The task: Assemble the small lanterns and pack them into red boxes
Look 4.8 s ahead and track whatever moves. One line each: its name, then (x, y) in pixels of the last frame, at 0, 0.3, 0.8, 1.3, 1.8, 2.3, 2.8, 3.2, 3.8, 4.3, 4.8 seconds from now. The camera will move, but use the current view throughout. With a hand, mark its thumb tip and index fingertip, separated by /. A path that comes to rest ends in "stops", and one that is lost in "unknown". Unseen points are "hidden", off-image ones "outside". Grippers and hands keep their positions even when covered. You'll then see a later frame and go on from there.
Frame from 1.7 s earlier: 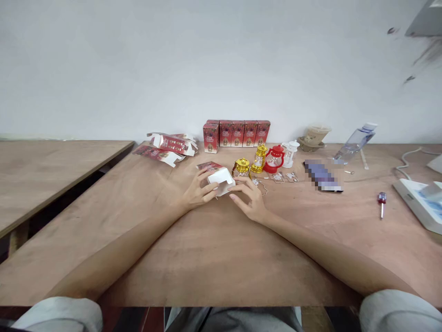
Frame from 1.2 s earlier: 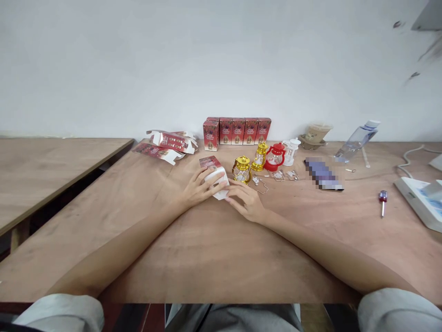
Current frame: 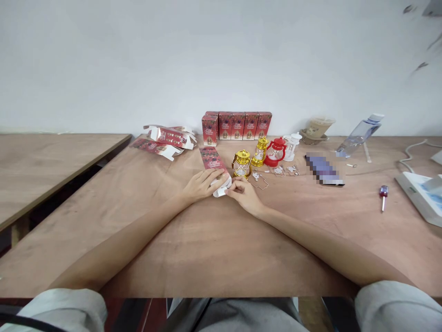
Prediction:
red cardboard lantern box: (218, 175) (219, 176) (219, 175) (220, 176) (220, 175) (218, 176) (222, 169) (225, 176) (225, 177) (228, 178) (229, 179)
left hand: (218, 183)/(229, 177) (218, 185)/(227, 181) (221, 184)/(225, 171) (221, 184)/(226, 173) (221, 185)/(228, 174) (219, 187)/(222, 171) (221, 184)/(223, 152) (220, 191)/(229, 180) (225, 186)/(232, 174) (226, 189)/(227, 173) (226, 190)/(223, 178)
right hand: (224, 190)/(229, 195) (227, 184)/(230, 190) (229, 186)/(236, 192) (228, 186)/(235, 192) (228, 184)/(233, 190) (227, 192)/(224, 190) (246, 169)/(242, 175) (242, 177)/(243, 180) (232, 179)/(232, 165) (235, 179)/(236, 166) (234, 181)/(236, 165)

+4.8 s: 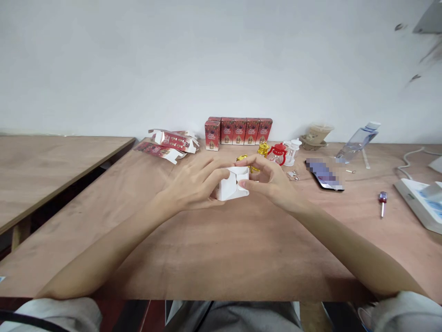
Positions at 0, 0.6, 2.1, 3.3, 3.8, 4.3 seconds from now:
red cardboard lantern box: (233, 183) (233, 184) (234, 186) (209, 168) (211, 168) (215, 174)
left hand: (230, 193)/(226, 181) (229, 192)/(229, 182) (232, 195)/(227, 186) (217, 169)/(204, 145) (216, 175)/(193, 150) (223, 182)/(208, 156)
right hand: (238, 184)/(239, 169) (236, 188)/(241, 172) (235, 187)/(241, 172) (222, 291)/(193, 327) unknown

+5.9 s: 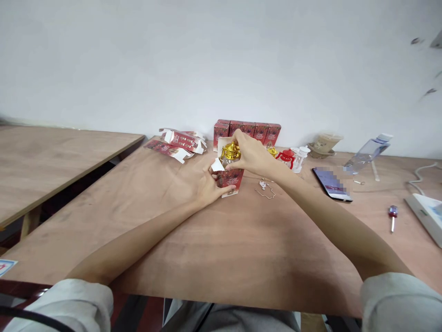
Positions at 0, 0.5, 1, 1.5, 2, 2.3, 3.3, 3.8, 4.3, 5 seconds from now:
red cardboard lantern box: (230, 178) (230, 178) (231, 183) (234, 183) (238, 172) (239, 147) (237, 139) stops
small gold lantern: (231, 155) (230, 169) (234, 172) hidden hidden hidden hidden hidden hidden hidden
small gold lantern: (272, 152) (272, 152) (272, 152) (272, 152) (272, 152) (272, 152) (264, 160) (225, 175) (229, 174) (236, 177)
right hand: (227, 167)/(230, 147) (228, 162)/(232, 166) (235, 166)/(228, 147) (238, 171)/(226, 166) (239, 174)/(234, 161) (243, 147)/(236, 135) (260, 152)/(261, 150) (236, 176)/(231, 182) (260, 191)/(264, 177) (256, 196)/(252, 187)

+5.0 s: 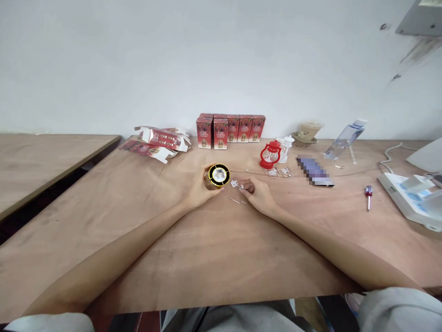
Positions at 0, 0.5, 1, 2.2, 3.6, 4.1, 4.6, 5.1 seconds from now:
small gold lantern: (217, 176) (222, 183) (226, 183) (226, 185) (226, 182) (224, 179) (227, 182) (228, 183)
left hand: (224, 187)/(215, 166) (225, 193)/(223, 169) (221, 191)/(223, 170) (218, 191)/(224, 171) (216, 190)/(222, 170) (215, 189)/(219, 169) (216, 190)/(222, 170) (219, 191)/(223, 170)
right hand: (245, 190)/(240, 183) (248, 190)/(244, 190) (245, 189)/(245, 190) (246, 182)/(246, 183) (241, 180)/(243, 180) (240, 207)/(235, 206) (239, 187)/(238, 190) (236, 181)/(238, 186)

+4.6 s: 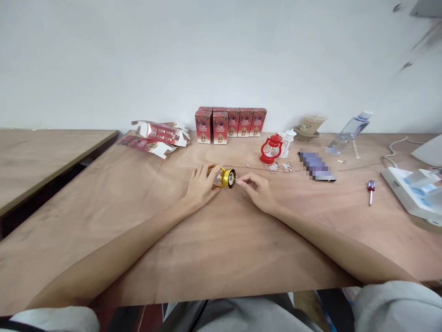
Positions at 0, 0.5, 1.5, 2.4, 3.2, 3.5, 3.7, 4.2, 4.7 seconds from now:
right hand: (238, 182)/(237, 185) (236, 176)/(237, 181) (237, 181)/(239, 183) (251, 168)/(247, 165) (249, 167)/(247, 168) (247, 162)/(245, 166) (237, 169)/(236, 175) (229, 174)/(231, 178) (237, 168)/(236, 171)

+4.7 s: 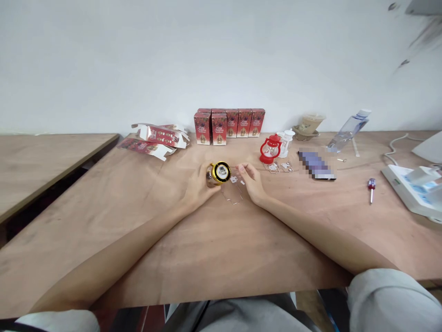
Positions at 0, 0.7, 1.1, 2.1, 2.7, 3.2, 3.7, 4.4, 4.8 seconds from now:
small gold lantern: (219, 173) (219, 177) (222, 180) (219, 178) (220, 177) (218, 179) (218, 184) (219, 185) (221, 187)
small white battery cover: (233, 179) (239, 168) (230, 167) (226, 177) (224, 181) (222, 177) (219, 185) (220, 185) (222, 188)
left hand: (217, 183)/(213, 163) (223, 186)/(217, 164) (223, 190)/(220, 167) (221, 187)/(213, 170) (219, 183)/(209, 172) (222, 184)/(210, 175) (218, 185)/(212, 173) (221, 186)/(215, 177) (223, 188)/(216, 179)
right hand: (236, 168)/(235, 171) (239, 165)/(241, 169) (232, 166)/(233, 164) (231, 182)/(235, 186) (230, 185)/(225, 188) (229, 186)/(218, 186) (223, 192)/(217, 195) (222, 188)/(222, 184) (217, 191)/(223, 178)

